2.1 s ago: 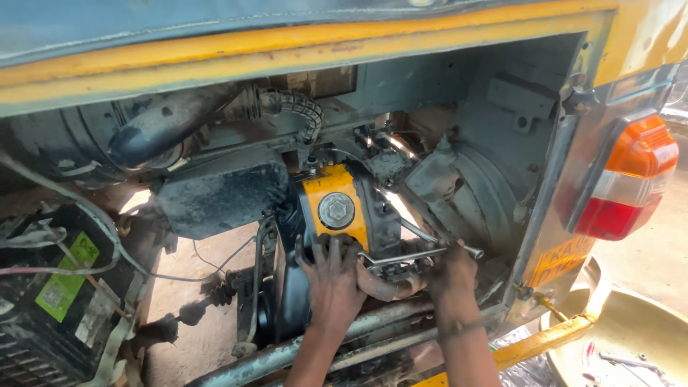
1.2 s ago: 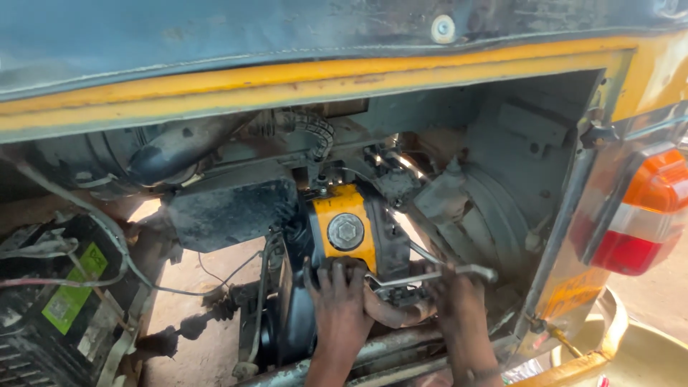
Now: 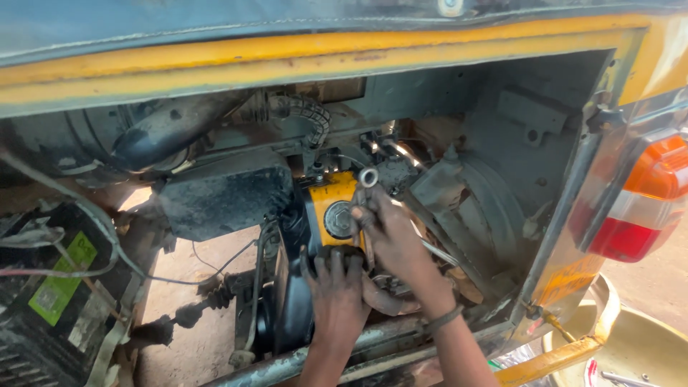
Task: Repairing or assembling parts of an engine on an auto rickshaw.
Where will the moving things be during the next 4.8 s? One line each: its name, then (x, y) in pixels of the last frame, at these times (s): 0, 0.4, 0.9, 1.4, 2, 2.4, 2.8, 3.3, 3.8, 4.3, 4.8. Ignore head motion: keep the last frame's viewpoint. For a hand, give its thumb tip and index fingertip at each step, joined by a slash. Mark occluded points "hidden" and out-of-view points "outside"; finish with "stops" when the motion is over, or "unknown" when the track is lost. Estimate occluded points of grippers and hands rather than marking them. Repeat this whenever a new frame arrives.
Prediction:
silver offset ring spanner: (364, 218) (429, 269) (435, 251) (410, 236) (432, 242) (407, 231) (436, 246) (386, 220) (436, 238) (430, 232) (408, 230)
right hand: (355, 212)/(356, 205) (450, 254)/(447, 256) (445, 237)/(446, 233) (425, 214)/(425, 205) (448, 224)/(444, 225) (422, 212)/(422, 204) (460, 223)/(454, 226) (387, 208)/(388, 194) (446, 214)/(440, 216) (443, 210)/(440, 209) (417, 201)/(416, 200)

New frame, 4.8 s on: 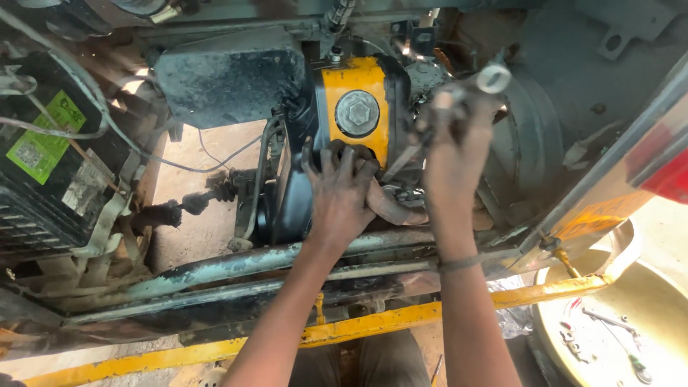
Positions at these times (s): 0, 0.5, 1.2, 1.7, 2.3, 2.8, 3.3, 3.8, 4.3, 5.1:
silver offset ring spanner: (432, 131) (450, 141) (456, 176) (396, 117) (452, 175) (421, 122) (447, 180) (441, 192) (451, 151) (439, 187)
right hand: (450, 93)/(449, 93) (464, 122)/(465, 119) (489, 162)/(490, 159) (396, 84)/(392, 80) (495, 160)/(490, 157) (433, 102)/(437, 88) (494, 168)/(485, 169) (479, 184)/(478, 183) (486, 126)/(473, 122) (482, 180)/(473, 179)

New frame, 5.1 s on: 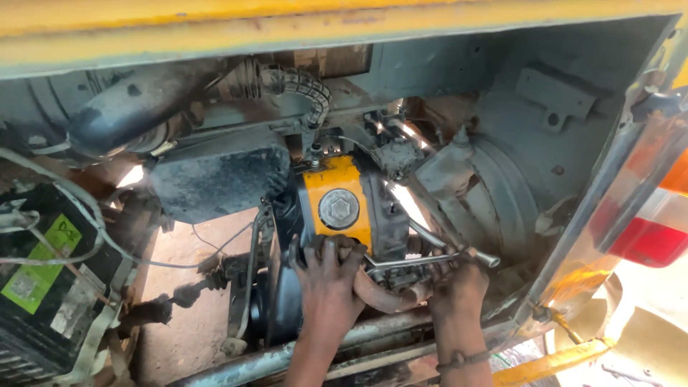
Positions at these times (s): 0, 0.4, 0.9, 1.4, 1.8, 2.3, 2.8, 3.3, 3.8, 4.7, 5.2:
silver offset ring spanner: (430, 259) (431, 262) (430, 258) (431, 263) (438, 237) (378, 222) (404, 213) (459, 244) (380, 208) (356, 196) (393, 207)
left hand: (363, 291)/(361, 249) (358, 289)/(362, 249) (356, 289)/(361, 249) (356, 292)/(362, 252) (355, 283)/(358, 253) (356, 278)/(324, 238) (352, 276)/(323, 235) (351, 281)/(342, 241) (370, 254)/(367, 227) (379, 244)/(378, 235) (386, 254)/(390, 240)
right hand: (468, 249)/(460, 249) (466, 253)/(459, 251) (439, 254)/(441, 247) (444, 263)/(444, 254) (443, 229)/(453, 225) (372, 228)/(377, 200) (398, 216)/(397, 198) (468, 236)/(471, 230) (378, 209)/(378, 193) (381, 277)/(414, 204) (377, 281)/(408, 206)

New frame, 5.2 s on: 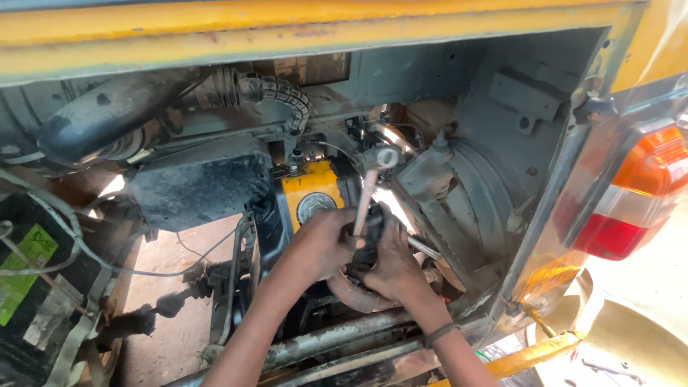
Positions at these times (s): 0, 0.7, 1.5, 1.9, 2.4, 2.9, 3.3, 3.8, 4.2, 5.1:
silver offset ring spanner: (365, 201) (407, 210) (398, 254) (400, 251) (359, 198) (409, 240) (377, 189) (354, 199) (404, 238) (403, 235)
left hand: (359, 247)/(363, 233) (374, 239)/(386, 227) (317, 286)/(325, 229) (333, 270)/(322, 217) (340, 265)/(305, 214) (341, 274)/(306, 210) (343, 274)/(305, 212) (341, 276)/(308, 214) (335, 271)/(306, 216) (335, 269)/(304, 216)
right hand: (353, 274)/(384, 201) (374, 275)/(399, 221) (383, 266)/(380, 250) (386, 266)/(362, 251) (352, 247)/(356, 247) (391, 259)/(375, 248) (366, 238)/(361, 240) (348, 251)/(356, 255) (386, 260)/(366, 246) (374, 253)/(363, 239)

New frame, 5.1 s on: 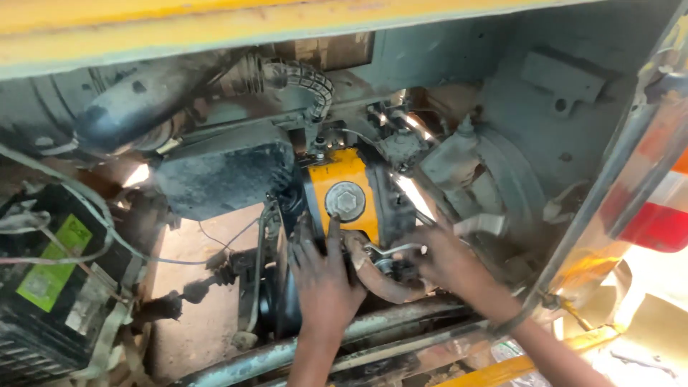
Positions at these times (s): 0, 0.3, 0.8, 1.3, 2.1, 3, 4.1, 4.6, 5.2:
silver offset ring spanner: (432, 238) (434, 257) (452, 241) (425, 231) (426, 259) (367, 190) (430, 245) (373, 201) (422, 204)
right hand: (402, 255)/(389, 240) (411, 269)/(395, 253) (417, 263)/(395, 253) (407, 257)/(391, 242) (416, 270)/(394, 250) (383, 246)/(389, 251) (419, 267)/(405, 251) (379, 257)/(382, 259) (398, 242)/(387, 221)

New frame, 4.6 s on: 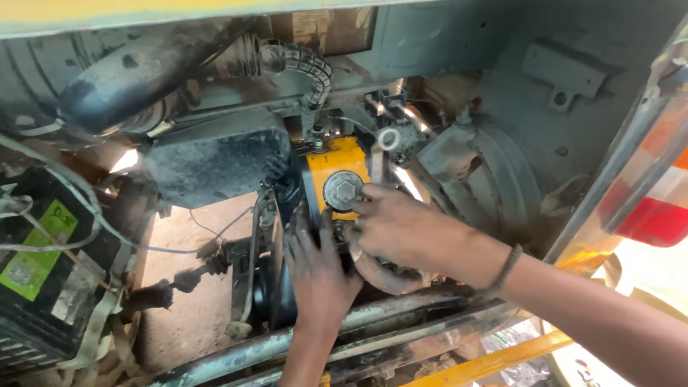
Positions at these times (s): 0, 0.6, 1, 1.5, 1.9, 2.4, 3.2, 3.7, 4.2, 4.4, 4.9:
silver offset ring spanner: (375, 189) (424, 192) (436, 226) (391, 200) (430, 202) (441, 207) (426, 225) (431, 232) (373, 200) (387, 178) (430, 234)
right hand: (381, 245)/(384, 247) (399, 230)/(388, 209) (407, 247)/(402, 233) (384, 250)/(381, 241) (408, 247)/(388, 229) (415, 253)/(403, 240) (406, 240)/(399, 228) (415, 249)/(409, 236) (372, 240)/(366, 229) (390, 229)/(383, 223) (404, 248)/(402, 235)

